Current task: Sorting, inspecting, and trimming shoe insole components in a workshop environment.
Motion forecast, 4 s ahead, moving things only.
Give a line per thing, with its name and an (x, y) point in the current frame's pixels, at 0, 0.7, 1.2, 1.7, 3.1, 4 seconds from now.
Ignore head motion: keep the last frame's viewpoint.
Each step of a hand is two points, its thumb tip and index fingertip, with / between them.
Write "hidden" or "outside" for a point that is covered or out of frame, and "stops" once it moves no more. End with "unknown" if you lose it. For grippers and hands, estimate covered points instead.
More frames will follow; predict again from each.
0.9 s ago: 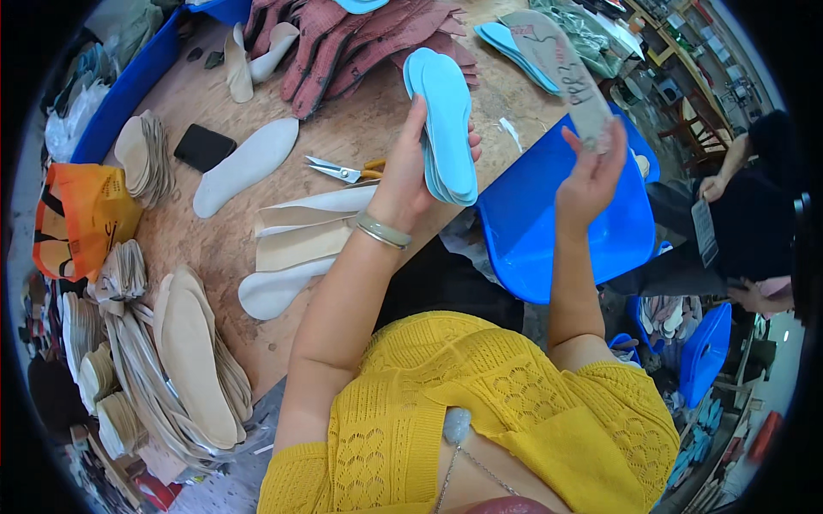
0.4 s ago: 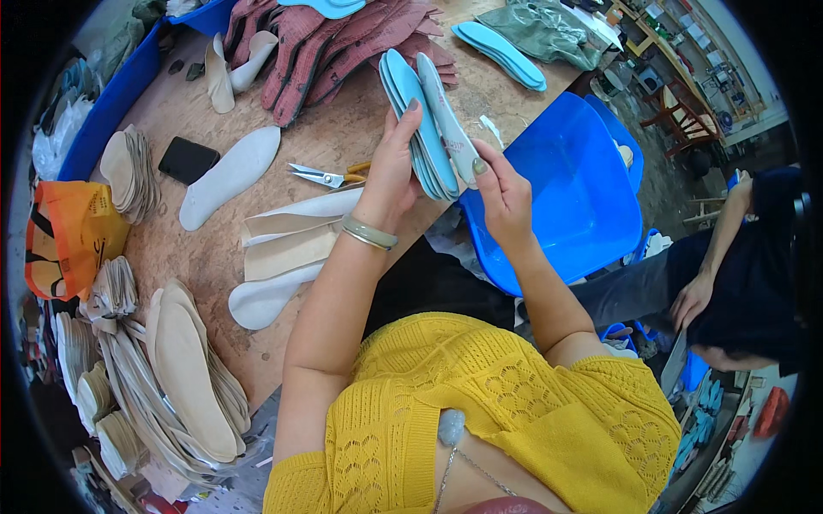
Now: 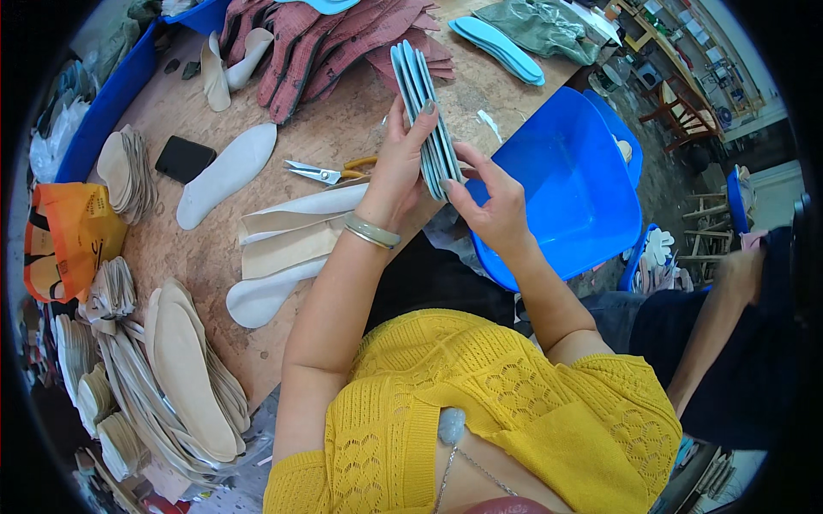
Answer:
stack of light blue insoles: (423, 122) (444, 126) (427, 119) (443, 118) (439, 109) (444, 117)
grey-backed insole with handwritten numbers: (438, 118) (446, 115) (451, 113) hidden (509, 98) hidden
left hand: (426, 105)/(421, 94) (439, 114)/(446, 104) (446, 120)/(444, 107) (449, 127)/(449, 114) (459, 122)/(447, 98) (466, 157)/(459, 130)
right hand: (451, 181)/(458, 144) (470, 182)/(488, 136) (453, 169)/(463, 119) (454, 178)/(463, 128) (519, 145)/(537, 107) (465, 172)/(478, 117)

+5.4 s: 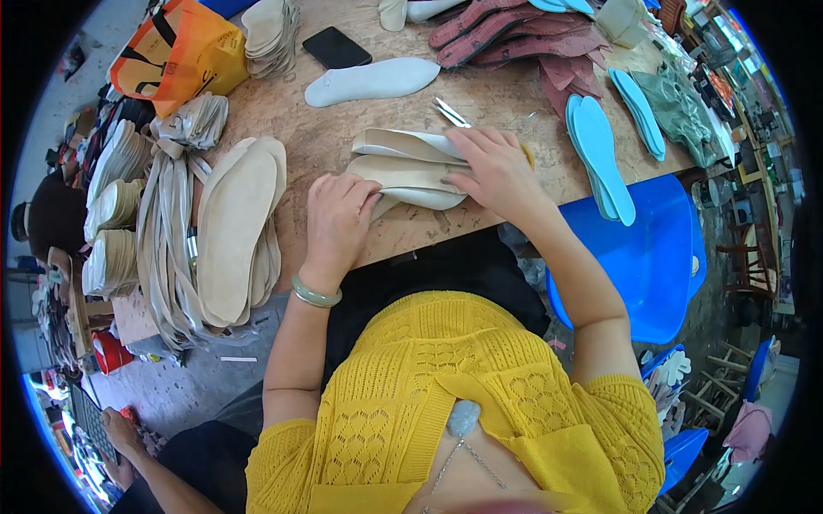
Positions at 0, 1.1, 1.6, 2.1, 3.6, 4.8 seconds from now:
folded beige and white insole cover: (409, 145) (499, 76) (417, 157) (395, 205) (397, 211) (385, 211)
flat beige insole cover: (405, 173) (432, 77) (440, 101) stops
curled white insole cover: (409, 198) (410, 93) (389, 138) stops
fanned bunch of light blue insoles: (562, 5) (562, 5) (562, 5) (562, 5) outside outside
left hand: (377, 198)/(376, 189) (360, 86)/(363, 72) (383, 149)/(388, 141) (345, 205)/(358, 199) (351, 211)/(360, 204) (341, 215)/(345, 204)
right hand: (453, 173)/(449, 135) (515, 97)/(502, 93) (466, 176)/(466, 146) (556, 13)/outside outside (575, 32)/(568, 10)

